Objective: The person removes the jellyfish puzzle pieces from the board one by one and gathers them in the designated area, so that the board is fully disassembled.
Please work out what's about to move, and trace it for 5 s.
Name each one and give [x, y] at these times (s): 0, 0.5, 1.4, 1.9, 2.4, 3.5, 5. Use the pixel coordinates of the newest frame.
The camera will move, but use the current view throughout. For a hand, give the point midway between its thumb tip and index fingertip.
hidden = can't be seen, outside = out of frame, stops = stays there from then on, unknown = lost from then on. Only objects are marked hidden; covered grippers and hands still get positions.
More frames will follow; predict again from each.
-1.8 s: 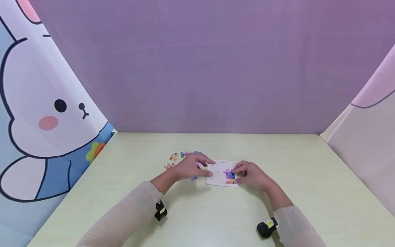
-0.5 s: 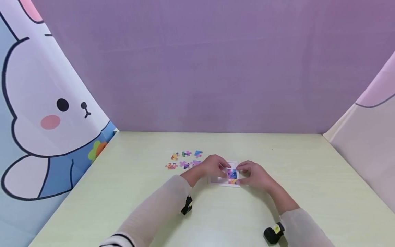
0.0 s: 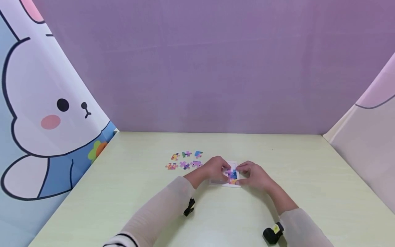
pink and dark blue puzzle piece: [232, 175] [232, 174] [231, 173] [232, 174] [224, 169] [207, 169] [184, 173]
left hand: [228, 175] [229, 175] [227, 173] [227, 172] [220, 170] [204, 169] [181, 172]

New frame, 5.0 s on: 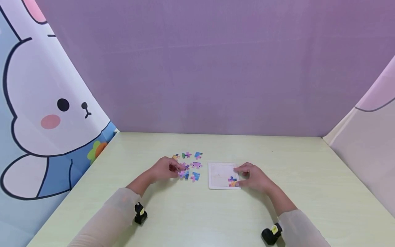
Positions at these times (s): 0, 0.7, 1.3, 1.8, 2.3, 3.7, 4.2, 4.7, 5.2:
left hand: [179, 174] [180, 172] [189, 169] [203, 171] [212, 175] [231, 183] [229, 185] [229, 184] [228, 182]

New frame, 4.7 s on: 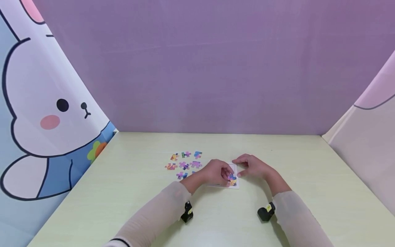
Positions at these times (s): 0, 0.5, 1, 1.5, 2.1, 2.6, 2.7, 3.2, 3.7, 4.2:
orange and purple corner puzzle piece: [232, 181] [230, 180] [225, 178] [218, 174] [207, 171] [196, 169] [193, 170] [183, 170] [176, 171] [167, 174]
left hand: [230, 181] [228, 179] [222, 176] [215, 172] [204, 169] [193, 168] [191, 168] [181, 168] [173, 169] [166, 172]

